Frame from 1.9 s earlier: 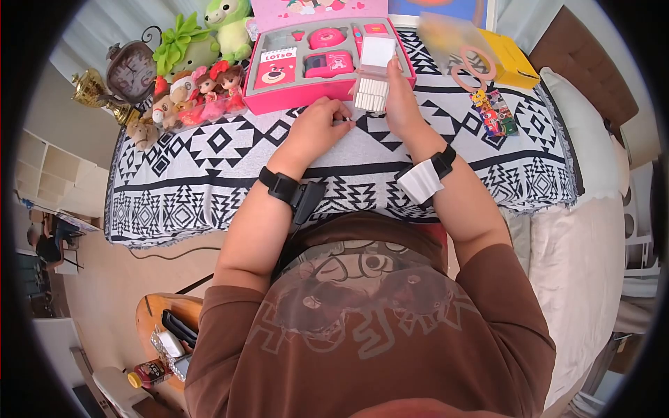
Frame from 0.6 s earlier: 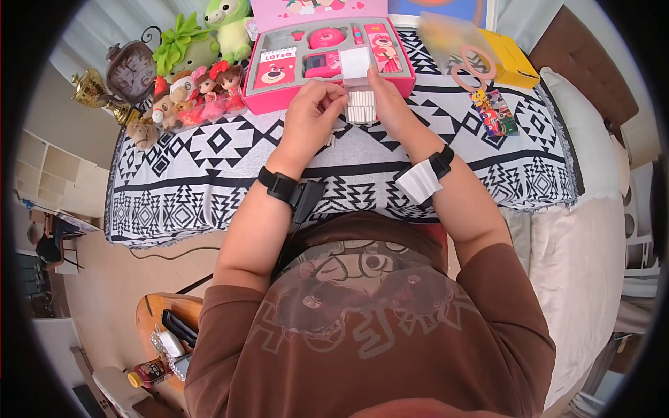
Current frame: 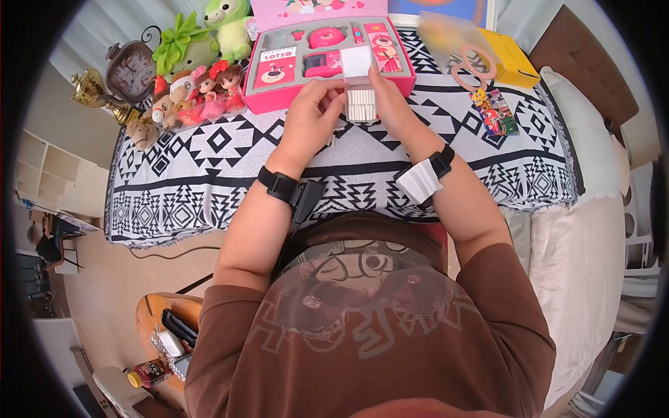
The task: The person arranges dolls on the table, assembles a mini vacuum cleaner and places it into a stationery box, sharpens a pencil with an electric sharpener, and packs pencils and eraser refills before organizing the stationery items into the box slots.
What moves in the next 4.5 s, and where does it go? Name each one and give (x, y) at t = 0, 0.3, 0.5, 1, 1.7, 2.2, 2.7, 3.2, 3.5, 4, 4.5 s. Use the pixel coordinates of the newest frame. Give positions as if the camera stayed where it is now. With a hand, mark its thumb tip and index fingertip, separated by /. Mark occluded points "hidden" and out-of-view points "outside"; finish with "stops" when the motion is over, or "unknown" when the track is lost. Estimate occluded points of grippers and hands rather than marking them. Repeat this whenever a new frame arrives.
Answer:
white eraser refill: hidden hidden hidden hidden hidden (316, 119) (315, 122) (335, 120) (337, 104) (338, 97) (336, 92)
left hand: (344, 99)/(345, 90) (335, 97)/(330, 90) (334, 136)/(322, 114) (312, 144)/(308, 113) (307, 117)/(289, 120) (312, 123)/(301, 120) (307, 113)/(294, 112) (331, 125)/(326, 125) (332, 113)/(332, 112) (331, 102)/(330, 100) (329, 96)/(329, 93)

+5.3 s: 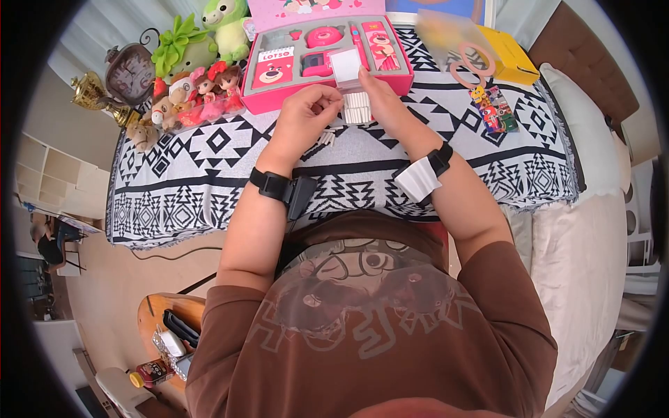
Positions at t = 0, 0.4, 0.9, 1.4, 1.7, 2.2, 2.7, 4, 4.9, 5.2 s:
white eraser refill: hidden hidden hidden hidden hidden (326, 99) (345, 100) hidden hidden hidden
left hand: (339, 105)/(340, 99) (342, 106)/(343, 98) (344, 109)/(346, 96) (331, 117)/(325, 111) (333, 118)/(325, 117) (326, 92)/(326, 89) (340, 101)/(340, 95) (334, 109)/(332, 105) (338, 100)/(336, 96) (345, 108)/(344, 102)

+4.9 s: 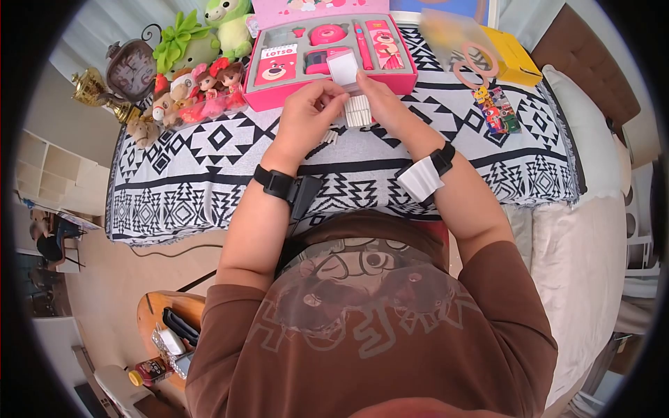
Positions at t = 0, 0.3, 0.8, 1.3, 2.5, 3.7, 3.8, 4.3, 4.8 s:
left hand: (342, 98)/(340, 94) (348, 106)/(348, 100) (351, 109)/(352, 96) (328, 98)/(324, 92) (339, 110)/(334, 109) (350, 107)/(348, 104) (351, 108)/(348, 103) (354, 112)/(354, 97) (352, 109)/(349, 95)
right hand: (359, 71)/(336, 89) (360, 71)/(338, 86) (360, 71)/(337, 89) (370, 65)/(343, 81) (371, 64)/(344, 81) (361, 71)/(338, 84) stops

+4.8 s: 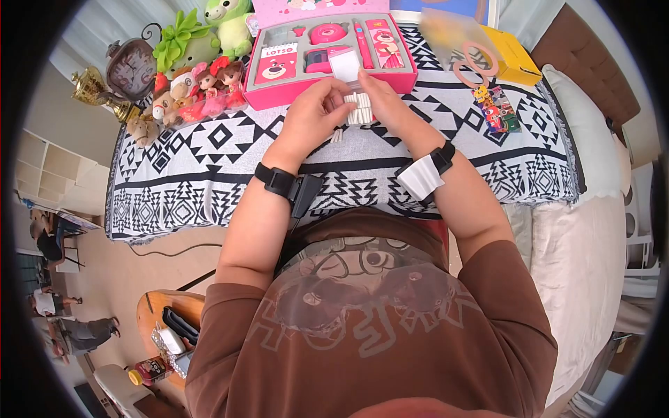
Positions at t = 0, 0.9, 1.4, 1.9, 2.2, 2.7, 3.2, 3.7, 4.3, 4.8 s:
clear eraser refill box with white lid: (356, 96) (371, 80) (370, 81) (355, 95) (356, 96) (357, 96) (356, 94) (363, 87) (356, 95) (355, 96)
white eraser refill: hidden hidden hidden hidden hidden hidden hidden (340, 115) (348, 95) (354, 102)
left hand: (352, 108)/(349, 94) (363, 150)/(361, 136) (347, 121)/(349, 117) (348, 101)/(348, 94) (350, 103)/(351, 98) (353, 105)/(356, 95) (343, 96)/(343, 89) (336, 115)/(332, 111) (343, 94)/(342, 88) (351, 104)/(350, 99)
right hand: (360, 70)/(338, 85) (392, 54)/(356, 67) (390, 55)/(356, 68) (363, 67)/(337, 83) (362, 68)/(337, 84) (362, 68)/(336, 83) (366, 65)/(338, 83) (376, 60)/(347, 76) (363, 67)/(337, 83) (361, 69)/(336, 84)

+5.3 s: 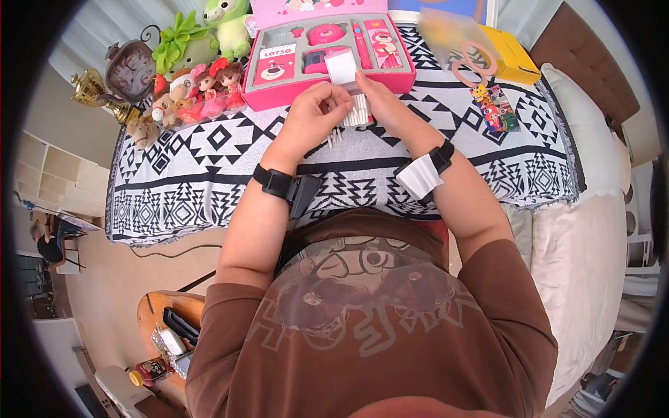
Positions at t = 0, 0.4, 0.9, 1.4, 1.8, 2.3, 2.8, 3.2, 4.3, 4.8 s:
clear eraser refill box with white lid: (353, 97) (354, 96) (358, 93) (366, 82) (365, 83) (365, 84) (362, 87) (354, 97) (355, 100) (359, 89)
white eraser refill: hidden hidden hidden hidden hidden (332, 109) (330, 101) (349, 99) hidden hidden
left hand: (350, 108)/(349, 104) (354, 115)/(353, 112) (356, 116)/(357, 110) (342, 133)/(335, 119) (343, 135)/(339, 121) (332, 104)/(331, 102) (325, 96)/(329, 92) (343, 99)/(343, 93) (350, 104)/(353, 94) (335, 117)/(329, 113)
right hand: (359, 71)/(335, 85) (356, 72)/(335, 91) (365, 66)/(338, 85) (383, 57)/(352, 71) (381, 57)/(351, 71) (382, 55)/(350, 70) (375, 59)/(346, 75) (360, 67)/(335, 85) (359, 69)/(335, 86) (371, 62)/(343, 80)

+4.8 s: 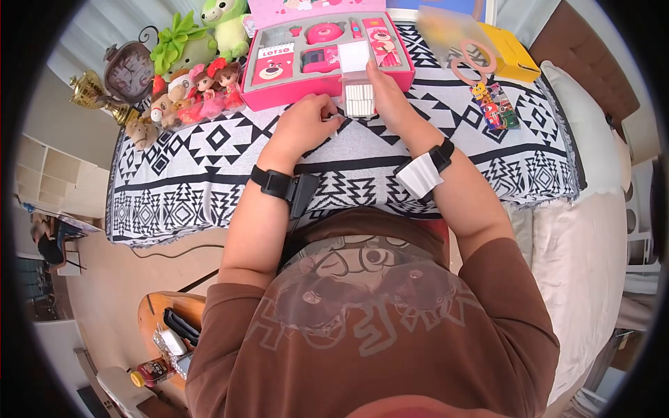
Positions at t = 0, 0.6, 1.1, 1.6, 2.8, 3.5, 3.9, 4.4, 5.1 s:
clear eraser refill box with white lid: (358, 88) (356, 89) (351, 98) (352, 101) (359, 86) (351, 97) (353, 98) (354, 100) (370, 78)
white eraser refill: hidden (330, 97) (353, 101) hidden hidden hidden hidden hidden hidden
white eraser refill: hidden hidden hidden hidden (336, 110) (348, 95) (353, 101) hidden hidden
left hand: (334, 116)/(327, 112) (330, 91)/(327, 90) (347, 103)/(348, 97) (350, 104)/(350, 98) (336, 117)/(328, 115) (341, 96)/(341, 88) (351, 105)/(350, 100) (352, 108)/(355, 96) (339, 128)/(335, 122)
right hand: (370, 60)/(342, 79) (366, 62)/(339, 82) (354, 70)/(332, 87) (353, 72)/(332, 83) (373, 58)/(343, 75) (355, 68)/(333, 86) (354, 70)/(333, 84) (355, 69)/(333, 85) (391, 51)/(356, 64)

